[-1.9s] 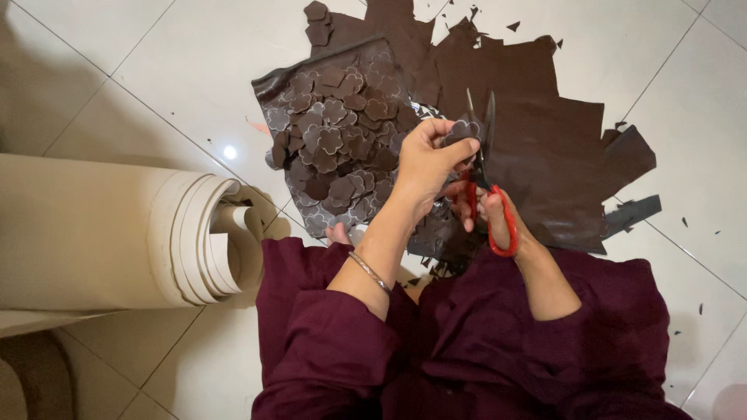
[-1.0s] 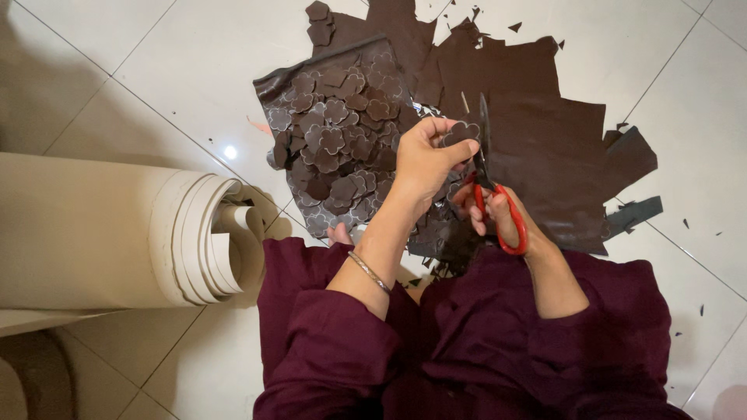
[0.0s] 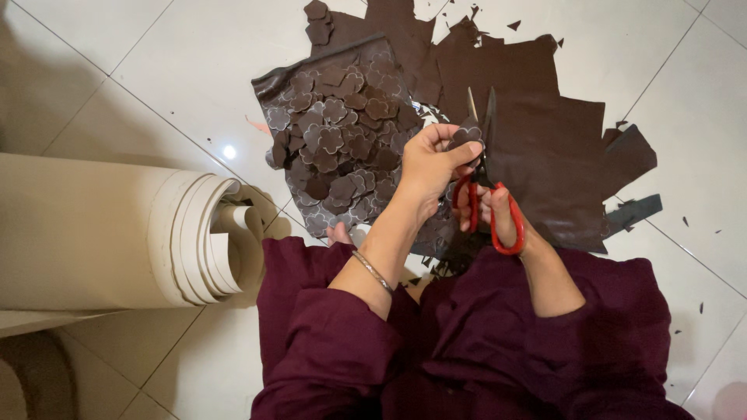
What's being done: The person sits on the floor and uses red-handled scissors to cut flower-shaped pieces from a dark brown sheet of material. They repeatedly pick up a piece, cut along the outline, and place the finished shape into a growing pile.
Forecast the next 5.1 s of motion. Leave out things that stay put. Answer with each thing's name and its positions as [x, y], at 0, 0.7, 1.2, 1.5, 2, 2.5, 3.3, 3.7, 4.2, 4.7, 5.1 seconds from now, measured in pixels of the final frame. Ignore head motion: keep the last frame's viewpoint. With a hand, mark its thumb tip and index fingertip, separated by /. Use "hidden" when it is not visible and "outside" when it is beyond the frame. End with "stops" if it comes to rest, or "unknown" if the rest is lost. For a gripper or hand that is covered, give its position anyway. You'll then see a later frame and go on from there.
brown flower-shaped piece: [467, 138] [466, 136] [464, 133] [462, 131] [458, 128] stops
left hand: [477, 145]/[467, 135] [476, 143]/[467, 129] [475, 143]/[469, 127] [474, 142]/[468, 124] [470, 135]/[464, 122] [469, 135]/[463, 118] [469, 137]/[458, 110] [470, 138]/[457, 111] [470, 135]/[458, 112] stops
right hand: [510, 194]/[461, 206] [517, 194]/[479, 211] [519, 191]/[489, 208] [517, 191]/[489, 208] [512, 197]/[481, 209] [513, 195]/[488, 209] [515, 199]/[490, 209] [511, 199]/[477, 210] [509, 194]/[479, 210] [505, 193]/[474, 212] [507, 183]/[481, 209]

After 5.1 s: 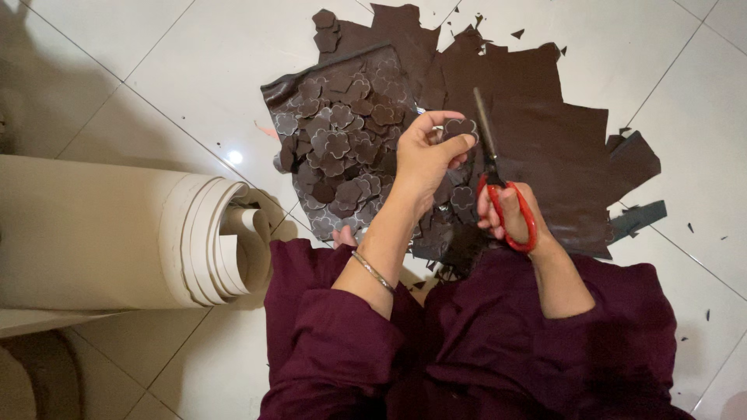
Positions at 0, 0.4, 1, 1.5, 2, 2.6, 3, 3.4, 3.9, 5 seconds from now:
red-handled scissors: [493, 176] [541, 151] [492, 174] [488, 176] [487, 178] [489, 178] [493, 179] [495, 179] [503, 175] [502, 181]
brown flower-shaped piece: [460, 131] [482, 160] [464, 132] [470, 137] stops
left hand: [469, 140]/[462, 120] [483, 169]/[493, 139] [469, 137]/[462, 129] [477, 142]/[468, 133] [481, 141]/[470, 135] [482, 143]/[472, 137] [481, 143]/[471, 134] [479, 143]/[471, 132] [482, 146]/[473, 136] [480, 148]/[476, 150]
right hand: [512, 188]/[485, 213] [511, 169]/[503, 167] [494, 191]/[467, 181] [501, 194]/[462, 188] [505, 198]/[458, 196] [514, 202]/[460, 197] [519, 200]/[478, 208] [520, 197]/[488, 212] [512, 192]/[474, 188] [522, 200]/[499, 212]

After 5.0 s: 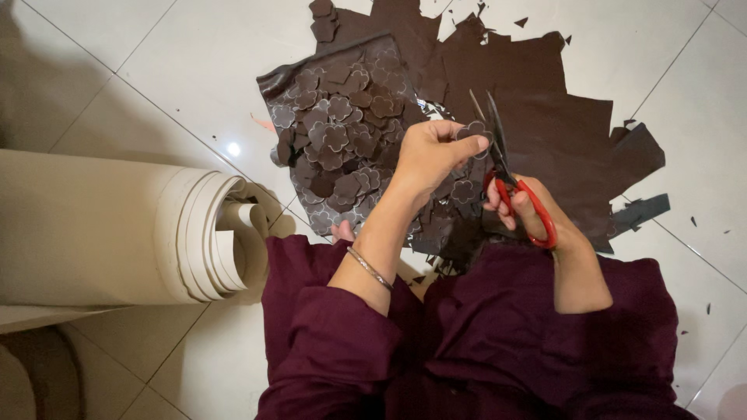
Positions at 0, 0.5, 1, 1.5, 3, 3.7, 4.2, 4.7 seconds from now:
red-handled scissors: [504, 175] [506, 175] [503, 178] [502, 175] [476, 173] stops
left hand: [483, 141]/[478, 143] [483, 137]/[471, 148] [483, 143]/[466, 157] [480, 137]/[473, 141] outside outside outside outside/[340, 397]
right hand: [525, 195]/[501, 207] [527, 197]/[509, 211] [524, 195]/[500, 211] [510, 185]/[499, 211] [490, 202]/[528, 137] [458, 162]/[543, 8] [626, 172]/[666, 163] [617, 205]/[630, 216]

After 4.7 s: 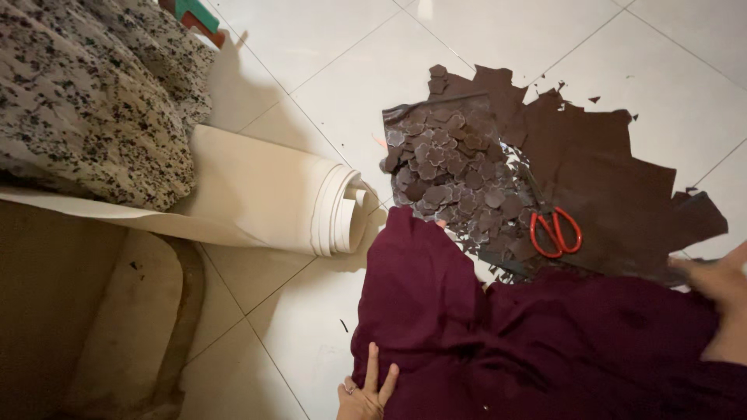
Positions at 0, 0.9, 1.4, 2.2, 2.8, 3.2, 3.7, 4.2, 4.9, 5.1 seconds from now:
red-handled scissors: [543, 205] [543, 205] [544, 207] [499, 206] [610, 186] [603, 198] [589, 193] [593, 189] [549, 201] [552, 199]
brown flower-shaped piece: hidden hidden hidden hidden [562, 200] [560, 211] [529, 158] [553, 176] [539, 153] [543, 154]
left hand: [370, 403]/[396, 365] [358, 405]/[389, 370] [352, 404]/[388, 370] [354, 398]/[388, 366] [362, 405]/[383, 381] [546, 217]/[545, 181] [533, 162]/[527, 157] [551, 176]/[553, 171] [548, 158]/[541, 149] [551, 161]/[544, 152]
right hand: [671, 243]/[684, 258] [689, 261]/[711, 280] [536, 240]/[561, 228] [511, 213]/[519, 198] [571, 199]/[586, 204] [579, 208]/[562, 205] [555, 190]/[553, 193] [562, 188]/[559, 192] [540, 200]/[530, 201] [546, 197]/[532, 200]

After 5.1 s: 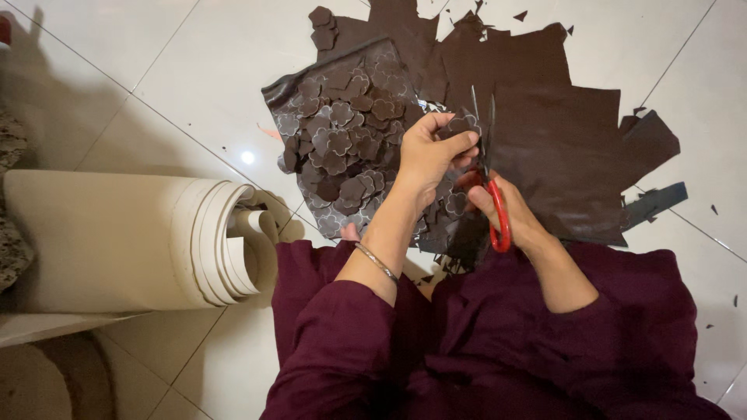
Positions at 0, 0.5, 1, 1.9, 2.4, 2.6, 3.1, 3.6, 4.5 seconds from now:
red-handled scissors: [486, 173] [486, 172] [488, 171] [489, 172] [488, 171] [498, 163] [496, 168] stops
left hand: [473, 134]/[463, 122] [476, 137]/[466, 123] [475, 132]/[465, 117] [471, 133]/[464, 116] [471, 133]/[462, 114] [470, 129]/[462, 120] [481, 141]/[474, 142] [480, 137]/[472, 145] [476, 132]/[470, 139]
right hand: [474, 189]/[461, 183] [490, 184]/[472, 195] [499, 181]/[480, 198] [504, 178]/[483, 204] [505, 173]/[491, 206] [495, 173]/[473, 181] [501, 187]/[467, 180] [510, 184]/[489, 195] [509, 178]/[498, 200]

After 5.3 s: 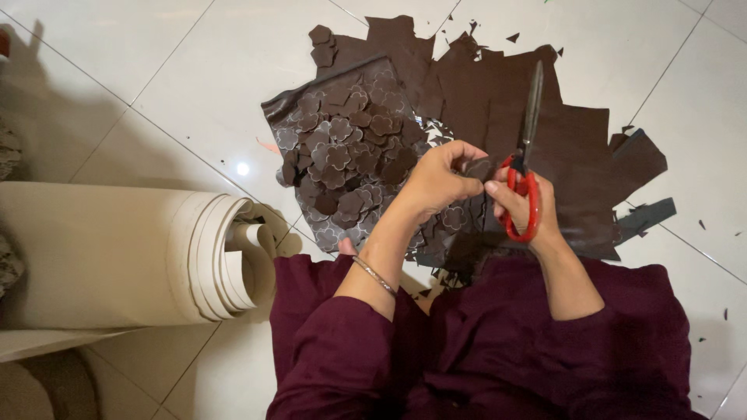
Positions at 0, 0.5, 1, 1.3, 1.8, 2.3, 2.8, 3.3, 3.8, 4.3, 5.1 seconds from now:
red-handled scissors: [519, 163] [503, 170] [488, 181] [488, 182] [487, 183] [488, 184] [490, 184] [494, 184] stops
brown flower-shaped piece: [479, 169] [462, 145] [468, 145] [466, 143] [467, 141] [467, 142] [468, 140] [466, 140] [471, 140] stops
left hand: [481, 186]/[484, 164] [471, 147]/[465, 143] [476, 150]/[466, 133] [474, 150]/[463, 130] stops
right hand: [490, 184]/[496, 182] [501, 187]/[475, 180] [498, 204]/[462, 194] [498, 211]/[461, 196] [509, 206]/[459, 201] [510, 199]/[465, 206] [514, 202]/[482, 213] [513, 199]/[492, 219] [504, 191]/[469, 194] [515, 203]/[467, 196] [524, 201]/[484, 208]

